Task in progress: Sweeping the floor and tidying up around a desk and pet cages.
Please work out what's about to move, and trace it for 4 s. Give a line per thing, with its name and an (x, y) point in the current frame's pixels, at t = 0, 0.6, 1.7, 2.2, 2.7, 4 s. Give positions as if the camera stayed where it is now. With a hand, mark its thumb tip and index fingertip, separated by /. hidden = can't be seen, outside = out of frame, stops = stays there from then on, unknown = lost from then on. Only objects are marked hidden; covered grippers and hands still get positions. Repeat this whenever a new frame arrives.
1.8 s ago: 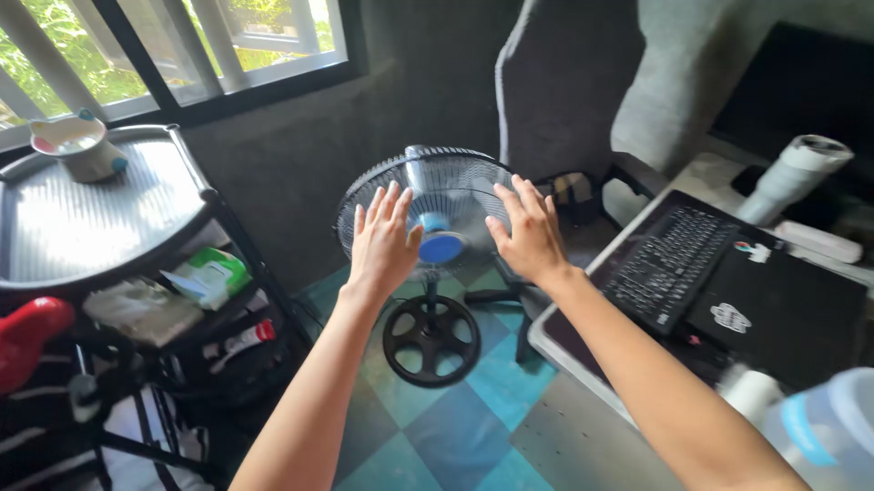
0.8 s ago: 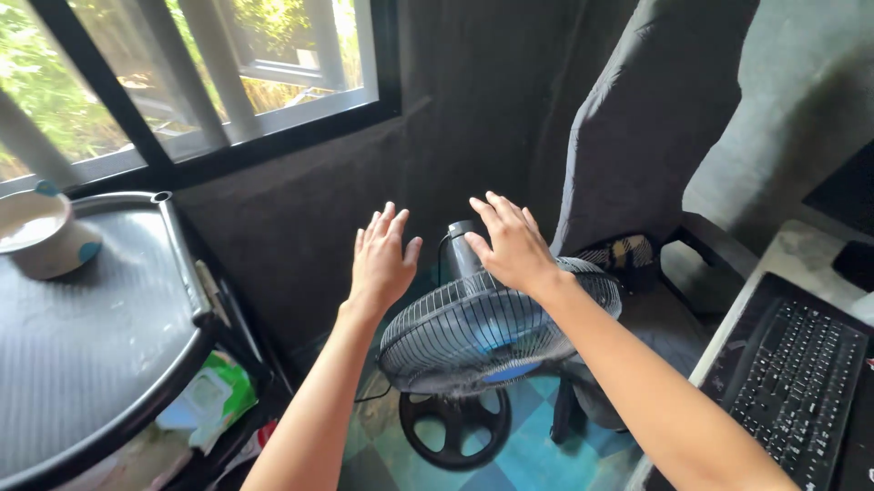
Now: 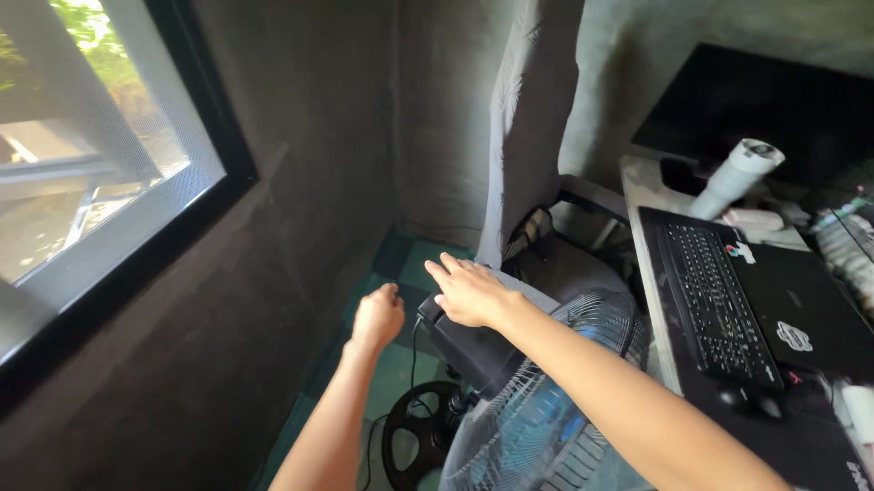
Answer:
black pedestal fan with blue blades: (539, 409) (539, 409) (539, 409) (539, 409) (541, 395) (511, 408)
left hand: (399, 300)/(396, 289) (439, 310)/(429, 314) (427, 302)/(424, 319) (474, 288)/(465, 279) (541, 346)/(522, 343) (511, 328)/(492, 343)
right hand: (439, 300)/(429, 260) (447, 301)/(439, 261) (460, 327)/(456, 292) (502, 330)/(507, 326) (542, 335)/(538, 328) (503, 313)/(511, 318)

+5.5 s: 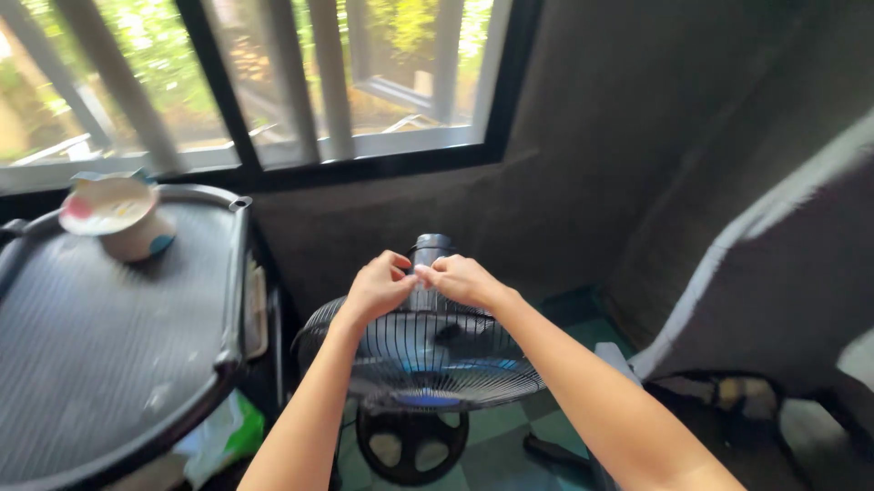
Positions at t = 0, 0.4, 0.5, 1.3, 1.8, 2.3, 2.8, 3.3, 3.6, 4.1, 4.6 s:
black pedestal fan with blue blades: (426, 355) (425, 353) (431, 349) (416, 318) (412, 319) (404, 315) (431, 310) stops
left hand: (426, 288)/(409, 271) (323, 322)/(328, 355) (315, 357)/(373, 379) (320, 330)/(381, 350) (315, 315)/(367, 327) (309, 292)/(354, 301) (519, 307)/(534, 319) (627, 341)/(627, 353) (639, 306)/(631, 317) (708, 366)/(717, 377) (854, 481)/outside
right hand: (418, 270)/(429, 287) (401, 281)/(423, 285) (404, 279)/(427, 284) (389, 240)/(406, 247) (383, 234)/(403, 242) (396, 238)/(404, 244) (576, 336)/(587, 323) (722, 475)/(753, 461) (750, 455)/(779, 441) outside outside

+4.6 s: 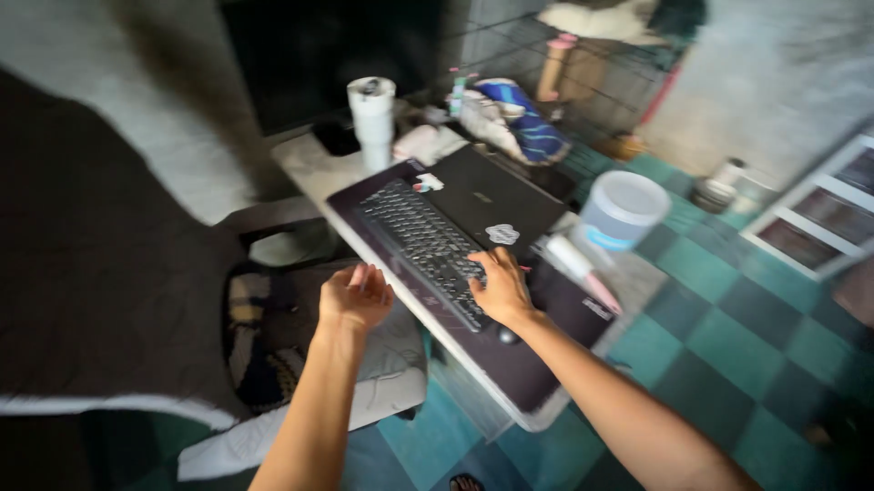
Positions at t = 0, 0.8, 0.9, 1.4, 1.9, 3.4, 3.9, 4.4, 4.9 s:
lint roller with pink handle: (576, 266) (576, 266) (576, 266) (576, 266) (579, 245) (596, 279) (622, 275) (637, 278) (641, 280)
left hand: (351, 269)/(362, 265) (500, 247)/(508, 242) (516, 248)/(524, 243) (533, 292)/(538, 284) (529, 296)/(531, 293) (628, 282)/(583, 269) (666, 291)/(635, 264) (689, 299)/(678, 265) (694, 300)/(675, 266)
right hand: (472, 280)/(472, 257) (596, 281)/(591, 257) (600, 278)/(593, 255) (594, 284)/(572, 265) (592, 283)/(566, 261) (563, 292)/(552, 284) (570, 288)/(556, 267) (563, 270)/(552, 262) (572, 283)/(560, 265)

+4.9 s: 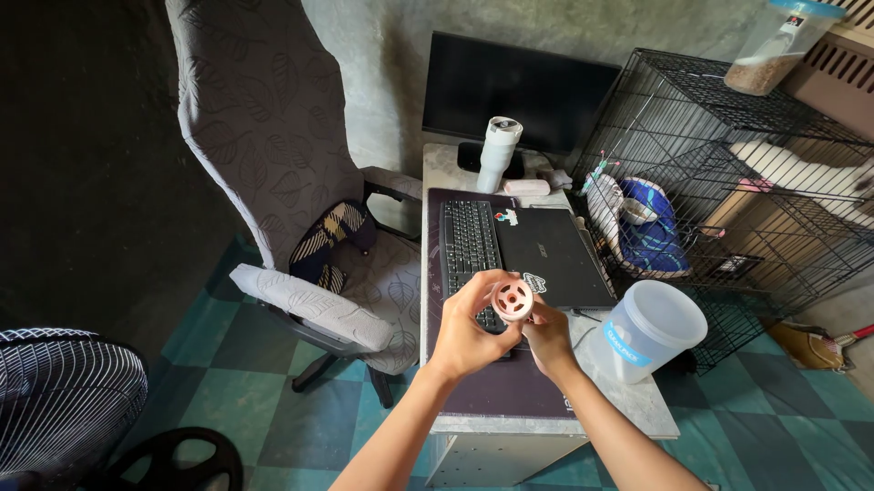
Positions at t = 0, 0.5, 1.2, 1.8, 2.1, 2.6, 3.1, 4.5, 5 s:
lint roller with pink handle: (513, 301) (514, 303) (509, 302) (516, 309) (505, 295) (464, 288) (471, 307) (542, 306) (530, 304)
left hand: (519, 320)/(512, 277) (519, 321)/(515, 278) (516, 318)/(507, 276) (518, 324)/(515, 283) (507, 314)/(499, 278) (445, 284)/(442, 246) (437, 280)/(440, 258) (509, 278)/(510, 283) (494, 289)/(491, 271)
right hand: (511, 319)/(510, 297) (512, 318)/(512, 295) (509, 320)/(508, 300) (513, 318)/(513, 302) (507, 324)/(505, 305) (467, 325)/(463, 308) (476, 348)/(488, 317) (562, 341)/(573, 295) (551, 339)/(563, 294)

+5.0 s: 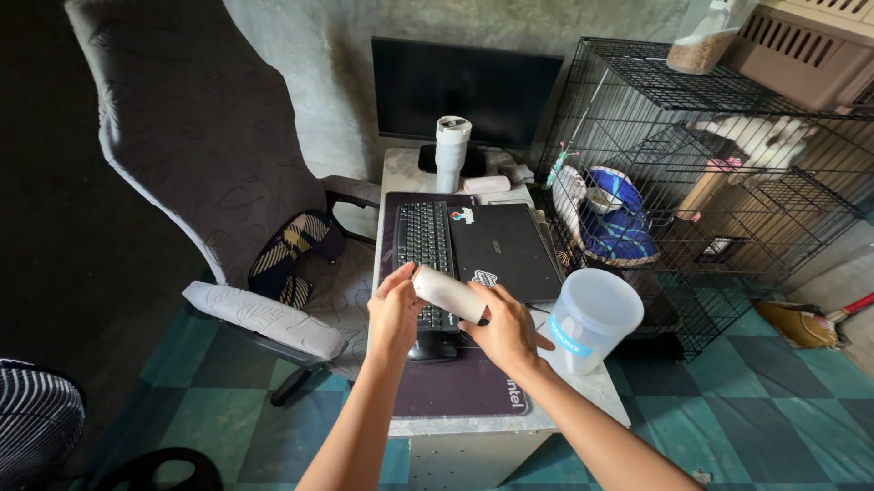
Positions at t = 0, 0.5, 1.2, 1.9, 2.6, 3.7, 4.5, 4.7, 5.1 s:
lint roller with pink handle: (453, 296) (459, 287) (453, 291) (474, 283) (466, 276) (475, 274) (258, 406) outside outside
white used lint sheet: hidden hidden (421, 280) (445, 279) (434, 294) (387, 298) (260, 414) outside outside
left hand: (412, 283)/(412, 265) (426, 275)/(426, 284) (380, 292)/(384, 299) (428, 282)/(425, 286) (438, 287)/(440, 286) (379, 294)/(373, 280) (217, 416)/(193, 378) outside outside
right hand: (463, 327)/(472, 283) (468, 319)/(478, 277) (472, 287)/(460, 311) (485, 288)/(475, 306) (481, 282)/(466, 295) (500, 275)/(467, 291) (294, 400)/(292, 384) (224, 488)/(234, 484) outside

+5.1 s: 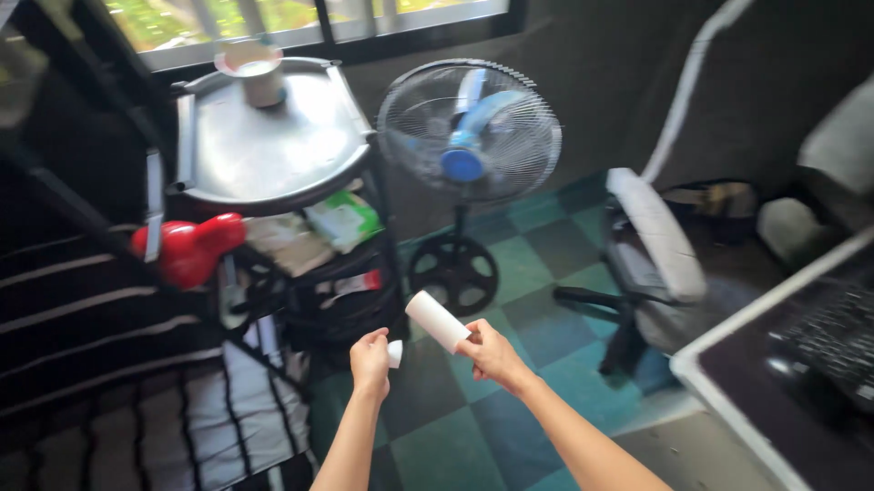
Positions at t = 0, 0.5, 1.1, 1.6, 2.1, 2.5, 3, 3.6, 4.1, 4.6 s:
lint roller with pink handle: (444, 325) (397, 308) (380, 301) (349, 300) (349, 286) (352, 281) (337, 262) stops
white used lint sheet: (395, 353) (365, 355) (372, 342) (353, 311) (354, 297) (356, 292) hidden hidden hidden (655, 280)
left hand: (383, 335)/(387, 329) (355, 329)/(361, 336) (366, 331)/(364, 328) (345, 301)/(341, 298) (342, 285)/(341, 282) (343, 283)/(344, 278) (368, 269)/(375, 259) (530, 252)/(553, 273) (712, 345)/(720, 355) (648, 273)/(645, 271)
right hand: (458, 347)/(462, 335) (418, 329)/(421, 300) (400, 309)/(393, 287) (365, 297)/(357, 281) (367, 287)/(355, 269) (376, 280)/(368, 263) (368, 273)/(361, 262) (565, 259)/(561, 274) (729, 363)/(748, 345) (647, 279)/(665, 262)

